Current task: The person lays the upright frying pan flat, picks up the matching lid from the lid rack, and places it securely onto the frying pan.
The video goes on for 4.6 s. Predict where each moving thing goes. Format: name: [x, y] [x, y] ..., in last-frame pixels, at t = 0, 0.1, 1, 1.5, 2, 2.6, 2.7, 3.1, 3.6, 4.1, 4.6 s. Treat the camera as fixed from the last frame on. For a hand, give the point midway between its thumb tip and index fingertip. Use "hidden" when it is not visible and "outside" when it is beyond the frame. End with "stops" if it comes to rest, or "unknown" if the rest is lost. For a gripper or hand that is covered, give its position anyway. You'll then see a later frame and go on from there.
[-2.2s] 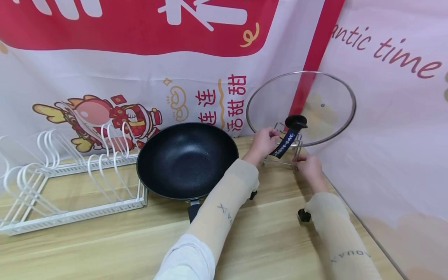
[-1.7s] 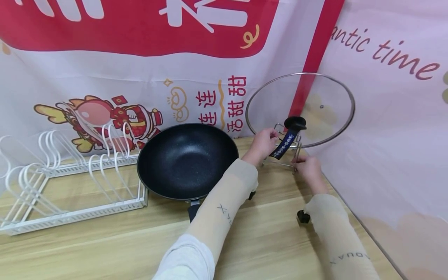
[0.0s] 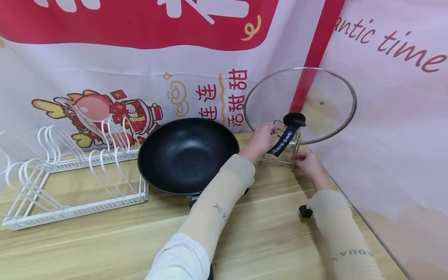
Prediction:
glass pan lid with black handle: [300, 107] [300, 107] [300, 108] [300, 109] [301, 111] [302, 113] [303, 113] stops
small chrome wire lid rack: [283, 148] [283, 147] [282, 149] [282, 150] [281, 152] [281, 154] [282, 154] [282, 156] stops
left hand: [273, 134] [273, 134] [270, 136] [270, 137] [270, 139] [269, 140] [269, 140] [269, 142] stops
right hand: [288, 161] [288, 161] [287, 164] [286, 166] [286, 168] [285, 169] [285, 170] [285, 172] stops

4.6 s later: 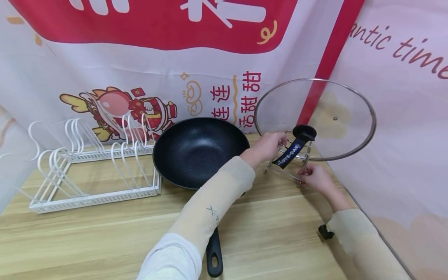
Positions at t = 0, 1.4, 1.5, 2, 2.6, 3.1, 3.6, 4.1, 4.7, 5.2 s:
small chrome wire lid rack: [291, 159] [291, 161] [290, 161] [289, 162] [288, 164] [288, 163] [288, 165] stops
right hand: [294, 176] [294, 179] [294, 179] [293, 180] [292, 182] [292, 182] [292, 184] stops

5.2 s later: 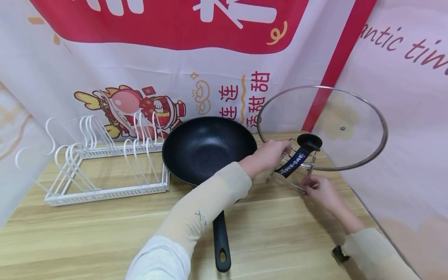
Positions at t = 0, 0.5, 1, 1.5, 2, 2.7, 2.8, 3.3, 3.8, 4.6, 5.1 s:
right hand: [298, 187] [304, 184] [310, 177] [309, 173] [295, 173] [286, 173] [284, 173] [282, 170] stops

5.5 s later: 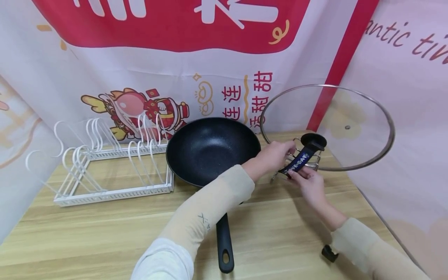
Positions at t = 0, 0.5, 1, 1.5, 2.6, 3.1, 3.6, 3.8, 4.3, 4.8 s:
glass pan lid with black handle: [327, 127] [328, 126] [332, 122] [335, 118] [344, 105] [346, 101] [343, 98] [341, 97] [337, 93] [337, 88]
left hand: [286, 155] [287, 154] [286, 154] [286, 153] [286, 154] [285, 156] [286, 157] [286, 157] [283, 146] [270, 129]
right hand: [285, 169] [286, 168] [288, 167] [289, 165] [294, 157] [296, 154] [295, 152] stops

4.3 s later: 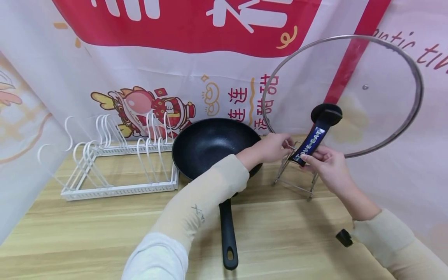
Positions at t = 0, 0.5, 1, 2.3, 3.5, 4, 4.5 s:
glass pan lid with black handle: [343, 97] [344, 93] [344, 91] [314, 85] [292, 84] [278, 88] [268, 80]
left hand: [288, 148] [277, 131] [260, 117] [233, 100] [218, 107] [212, 114] [205, 117]
right hand: [297, 152] [299, 151] [300, 152] [280, 150] [274, 150] [273, 145] [271, 139]

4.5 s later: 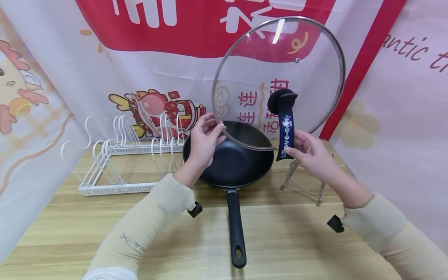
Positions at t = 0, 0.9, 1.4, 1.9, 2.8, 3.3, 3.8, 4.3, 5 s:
glass pan lid with black handle: [279, 84] [264, 90] [257, 90] [255, 94] [251, 96] [245, 102] [243, 106] [240, 112] [239, 116]
left hand: [217, 119] [213, 126] [212, 129] [212, 133] [209, 136] [206, 139] [203, 143] [199, 147] [198, 148]
right hand: [281, 141] [277, 134] [275, 127] [269, 125] [269, 129] [267, 128] [265, 130] [262, 131] [261, 131]

